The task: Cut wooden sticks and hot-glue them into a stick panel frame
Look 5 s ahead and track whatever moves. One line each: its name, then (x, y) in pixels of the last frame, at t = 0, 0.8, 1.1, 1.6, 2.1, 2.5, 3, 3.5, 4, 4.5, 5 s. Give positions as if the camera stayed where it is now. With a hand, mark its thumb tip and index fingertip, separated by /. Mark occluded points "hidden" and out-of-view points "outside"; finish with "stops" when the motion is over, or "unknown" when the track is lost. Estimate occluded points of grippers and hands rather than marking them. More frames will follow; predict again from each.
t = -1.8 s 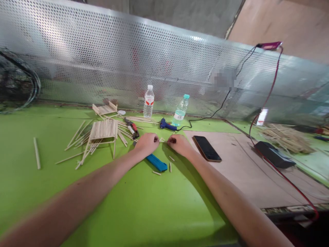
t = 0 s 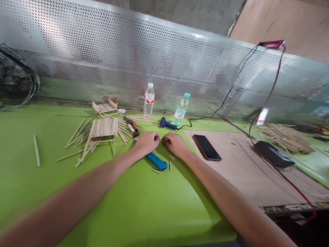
small glued wooden stick frame: (161, 140) (164, 137) (166, 136) (171, 129) (169, 130) (167, 132) stops
left hand: (157, 139)/(159, 140) (157, 139)/(159, 139) (157, 139)/(159, 138) (159, 136)/(160, 137) (162, 133)/(164, 137) (166, 132)/(166, 136) (166, 133)/(164, 137) stops
right hand: (165, 141)/(163, 141) (167, 138)/(165, 139) (166, 137)/(166, 138) (172, 130)/(173, 131) (169, 133)/(170, 134) (168, 134)/(168, 135) (167, 135)/(167, 135) (166, 135)/(167, 136) (165, 134)/(166, 137) stops

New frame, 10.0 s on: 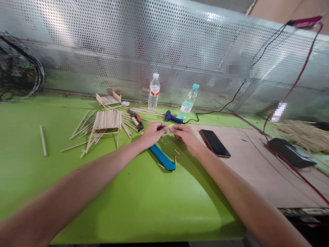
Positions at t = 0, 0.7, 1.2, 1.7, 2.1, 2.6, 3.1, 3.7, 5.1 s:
left hand: (169, 127)/(169, 131) (171, 127)/(170, 130) (171, 131)/(168, 135) (171, 131)/(168, 135) (171, 131)/(169, 135) (171, 132)/(169, 135) (170, 130)/(167, 135) (169, 130)/(166, 135) (173, 134)/(170, 136)
right hand: (169, 129)/(170, 132) (170, 128)/(171, 130) (171, 127)/(171, 130) (171, 127)/(173, 132) (170, 128)/(172, 131) (171, 128)/(172, 132) (170, 129)/(169, 130) (173, 126)/(172, 126) (172, 127)/(173, 131)

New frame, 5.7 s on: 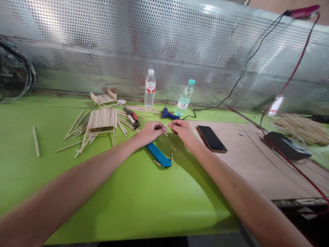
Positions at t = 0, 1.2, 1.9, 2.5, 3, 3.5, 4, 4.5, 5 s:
left hand: (169, 130)/(166, 132) (164, 127)/(165, 132) (164, 126)/(164, 131) (165, 126)/(165, 130) (165, 127)/(166, 130) (165, 126)/(165, 131) (165, 125)/(166, 128) (163, 123)/(163, 128) (161, 122)/(161, 128)

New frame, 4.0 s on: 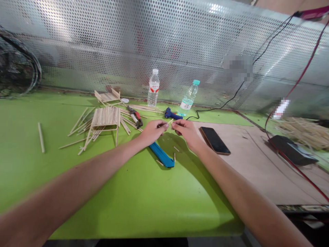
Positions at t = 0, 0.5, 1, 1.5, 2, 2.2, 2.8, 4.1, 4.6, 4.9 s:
small glued wooden stick frame: (170, 123) (168, 123) (167, 123) (165, 120) (156, 112) (153, 114) stops
left hand: (169, 125)/(169, 128) (167, 123)/(166, 127) (165, 122)/(164, 128) (165, 119)/(165, 124) (155, 111)/(157, 117) (151, 112)/(154, 116) (152, 113)/(154, 118) (152, 114)/(154, 120) stops
right hand: (171, 124)/(172, 126) (170, 125)/(171, 128) (175, 123)/(176, 125) (177, 122)/(176, 119) (171, 120)/(172, 115) (171, 118)/(173, 114) (178, 122)/(175, 119) (175, 122)/(173, 123) stops

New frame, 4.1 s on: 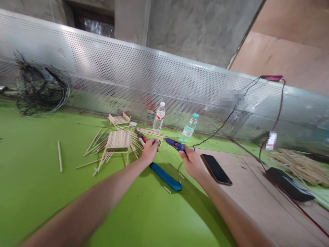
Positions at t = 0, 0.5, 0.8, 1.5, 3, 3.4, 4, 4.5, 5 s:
right hand: (180, 150)/(177, 150) (181, 149)/(179, 152) (180, 150)/(178, 152) (183, 148)/(180, 154) (182, 149)/(180, 154) (182, 149)/(181, 156) (182, 150)/(181, 156) (185, 149)/(182, 155) (187, 148)/(182, 153)

